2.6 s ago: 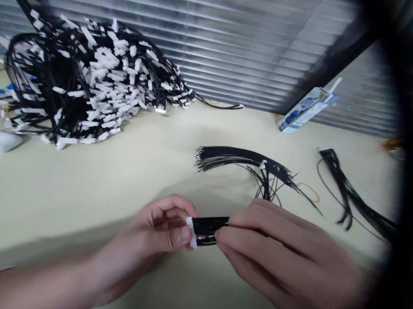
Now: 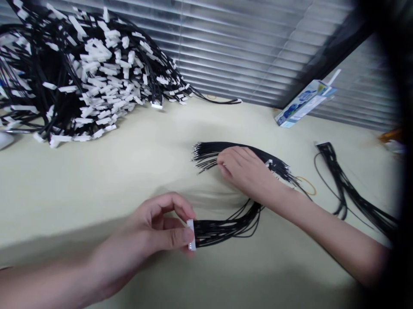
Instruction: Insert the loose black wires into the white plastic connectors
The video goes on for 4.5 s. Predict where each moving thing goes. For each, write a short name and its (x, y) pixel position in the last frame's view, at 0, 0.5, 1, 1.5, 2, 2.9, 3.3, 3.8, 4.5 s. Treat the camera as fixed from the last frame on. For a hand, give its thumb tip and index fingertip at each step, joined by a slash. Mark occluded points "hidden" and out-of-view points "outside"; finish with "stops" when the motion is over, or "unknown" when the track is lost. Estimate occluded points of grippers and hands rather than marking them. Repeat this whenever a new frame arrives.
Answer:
white connector with many black wires: (210, 233) (204, 227) (203, 227) (204, 226) (202, 229) (208, 232) stops
single black wire: (218, 161) (217, 176) (216, 197) (214, 231) (208, 234) hidden hidden hidden hidden
single black wire: hidden hidden hidden hidden hidden (209, 171) (208, 171) (209, 173) (217, 181)
left hand: (198, 230)/(190, 221) (194, 223)/(189, 211) (194, 225)/(189, 215) (194, 227)/(187, 215) (195, 229)/(185, 219) (198, 229)/(189, 219) stops

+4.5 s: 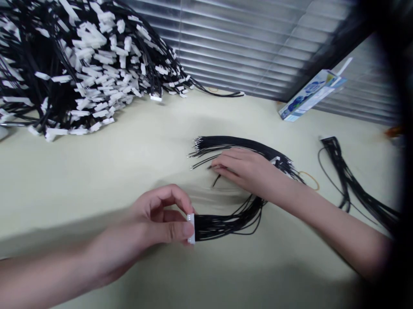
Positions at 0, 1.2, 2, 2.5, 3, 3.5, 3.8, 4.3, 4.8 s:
white connector with many black wires: (210, 227) (210, 226) (208, 221) (202, 220) stops
single black wire: (218, 176) (217, 173) (248, 167) (212, 224) (210, 224) (207, 223) (206, 223) (203, 225) (203, 225)
left hand: (198, 226)/(189, 216) (198, 224)/(189, 215) (194, 220)/(188, 207) (194, 221)/(186, 208) (194, 223)/(185, 212) (195, 220)/(186, 209) (195, 224)/(185, 212) (196, 227)/(186, 215) (196, 225)/(186, 216)
right hand: (218, 169)/(214, 171) (225, 169)/(217, 170) (242, 170)/(242, 169) (225, 227)/(217, 236) (224, 230)/(216, 235) (215, 227)/(216, 233) (213, 228)/(217, 232) (218, 229)/(225, 242) (213, 227)/(227, 245)

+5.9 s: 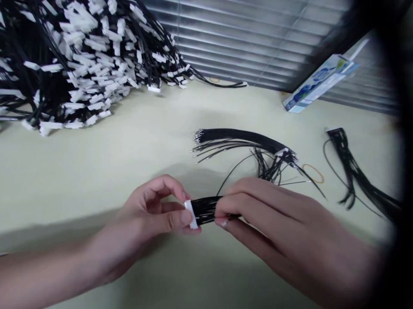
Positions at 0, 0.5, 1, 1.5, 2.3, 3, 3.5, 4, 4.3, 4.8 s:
single black wire: (218, 217) (217, 214) (209, 216) (211, 215) (214, 214) (213, 216) (212, 217) (211, 217) (210, 217) (206, 219)
right hand: (235, 217)/(215, 227) (233, 217)/(221, 226) (225, 216)/(218, 227) (252, 230)/(217, 211) (239, 221)/(220, 230) (230, 229)/(222, 236) (227, 231)/(218, 232) (227, 232)/(217, 232) (226, 234)/(216, 234) (235, 239)/(216, 246)

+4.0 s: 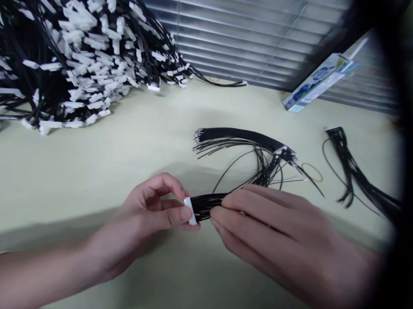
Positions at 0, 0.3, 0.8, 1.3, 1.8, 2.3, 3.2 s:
white connector with many black wires: (205, 207) (204, 207) (203, 210) (212, 218) (210, 213) (205, 210) (197, 209)
single black wire: (236, 160) (236, 160) (236, 160) (219, 179) (240, 166) (214, 216) (201, 216)
left hand: (194, 211)/(184, 202) (193, 214)/(184, 205) (196, 213)/(186, 205) (201, 222)/(192, 211) (199, 216)/(188, 207) (196, 211)/(186, 203) (190, 212)/(183, 202)
right hand: (226, 229)/(216, 229) (225, 232)/(215, 231) (234, 236)/(216, 243) (228, 178)/(224, 181) (227, 173)/(225, 174) (236, 220)/(215, 224) (211, 224)/(198, 210)

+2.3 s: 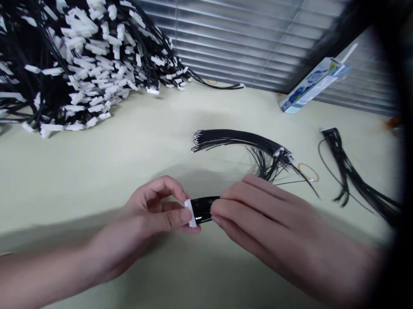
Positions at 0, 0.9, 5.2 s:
white connector with many black wires: (203, 209) (194, 207) (394, 179)
single black wire: (212, 215) (199, 214) hidden
right hand: (234, 218)/(214, 223) (209, 223)/(197, 210) unknown

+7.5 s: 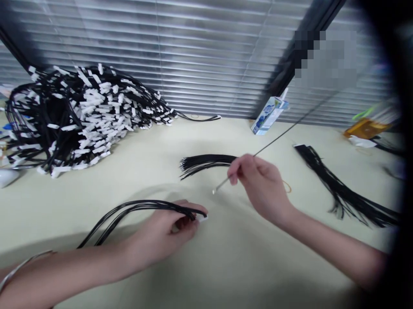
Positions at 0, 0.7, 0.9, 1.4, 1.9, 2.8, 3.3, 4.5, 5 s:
white connector with a few black wires: (147, 204) (154, 203) (156, 198) (151, 197) (142, 233) (140, 235) (140, 235) (142, 221) (143, 217)
single black wire: (277, 138) (261, 197) (267, 204) (259, 198) (279, 228) (271, 250) (272, 251) (223, 169) (224, 170)
left hand: (198, 225)/(207, 217) (205, 241)/(203, 241) (198, 244)/(200, 243) (202, 256)/(204, 233) (204, 266)/(199, 250) (204, 262)/(199, 249) (204, 261)/(197, 250) (203, 255)/(197, 242) (204, 251)/(198, 240)
right hand: (243, 156)/(228, 171) (241, 208)/(229, 218) (236, 219)/(224, 222) (246, 205)/(234, 218) (221, 240)/(216, 246) (210, 239)/(209, 244) (211, 240)/(209, 245) (240, 165)/(236, 171) unknown

